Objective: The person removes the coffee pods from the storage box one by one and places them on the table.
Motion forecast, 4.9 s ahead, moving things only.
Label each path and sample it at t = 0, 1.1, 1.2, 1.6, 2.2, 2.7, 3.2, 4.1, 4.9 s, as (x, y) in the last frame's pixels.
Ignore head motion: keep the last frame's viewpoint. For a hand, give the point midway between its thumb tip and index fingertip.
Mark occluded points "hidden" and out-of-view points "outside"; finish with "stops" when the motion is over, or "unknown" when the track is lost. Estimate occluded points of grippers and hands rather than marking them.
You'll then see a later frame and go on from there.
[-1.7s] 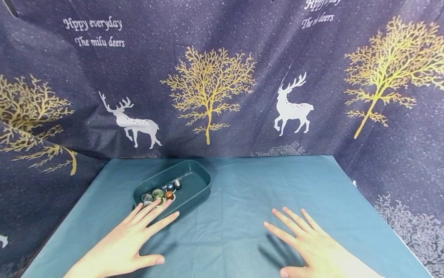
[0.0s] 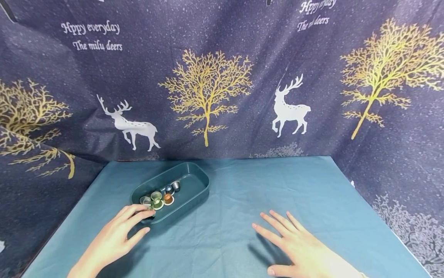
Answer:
dark teal plastic storage box: (171, 192) (171, 192) (171, 192) (172, 195) (172, 203) (168, 210) (170, 215) (173, 218) (176, 220)
left hand: (150, 224) (153, 227) (153, 227) (151, 229) (141, 238) (131, 245) (130, 248) (132, 250) (137, 250)
right hand: (260, 248) (258, 254) (258, 255) (257, 256) (255, 258) (254, 259) (250, 247) (239, 230) (236, 229)

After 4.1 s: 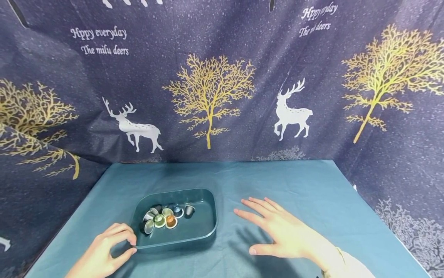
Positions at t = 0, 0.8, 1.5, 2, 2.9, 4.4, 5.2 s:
dark teal plastic storage box: (176, 219) (179, 221) (192, 224) stops
orange coffee pod: (171, 221) (171, 221) (171, 221) (171, 221) (171, 221) (187, 230) (180, 223)
left hand: (135, 251) (140, 250) (152, 254) stops
right hand: (241, 232) (238, 230) (231, 222) (218, 210) (189, 213) (186, 232) (177, 221)

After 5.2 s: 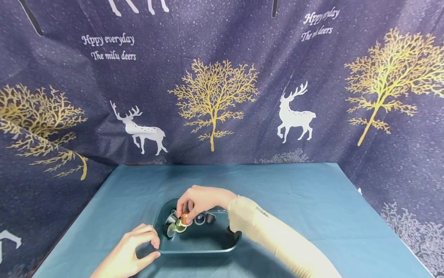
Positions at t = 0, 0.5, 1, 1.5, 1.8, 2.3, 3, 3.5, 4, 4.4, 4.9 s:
orange coffee pod: (186, 219) (191, 207) (201, 205) (212, 202) (220, 202) (237, 199) (250, 204) (249, 211) stops
right hand: (181, 222) (188, 209) (197, 207) (210, 204) (219, 204) (234, 201) (248, 207) (247, 214) (247, 215) (246, 214) (245, 211)

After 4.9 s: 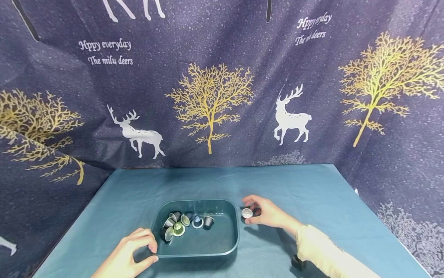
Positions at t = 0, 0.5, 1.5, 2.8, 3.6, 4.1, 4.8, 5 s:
dark gray coffee pod: (208, 222) (208, 222) (208, 222) (208, 222) (206, 224) (206, 224) (201, 220) (200, 217)
right hand: (243, 213) (241, 209) (221, 197) (206, 221) (206, 226) (206, 227) (200, 222) (199, 219)

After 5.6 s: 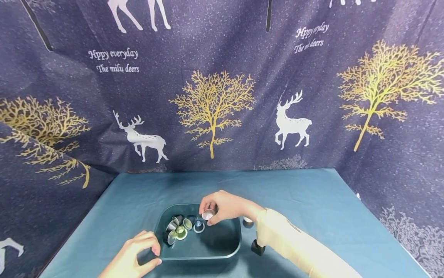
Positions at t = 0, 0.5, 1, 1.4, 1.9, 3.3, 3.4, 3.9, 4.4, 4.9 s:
dark gray coffee pod: (207, 215) (214, 208) (220, 208) (225, 208) (235, 206) (260, 206) (260, 208) (262, 214) stops
right hand: (203, 221) (209, 213) (215, 213) (220, 212) (232, 209) (258, 209) (258, 210) (260, 217) (260, 220) (260, 221)

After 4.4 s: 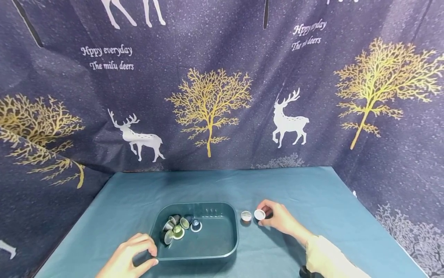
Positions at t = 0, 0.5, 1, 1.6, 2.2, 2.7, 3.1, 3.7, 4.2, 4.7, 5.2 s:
right hand: (258, 219) (258, 219) (258, 220) (257, 220) (258, 212) (252, 201) (244, 193) (225, 196) (210, 204) (200, 211) (193, 220)

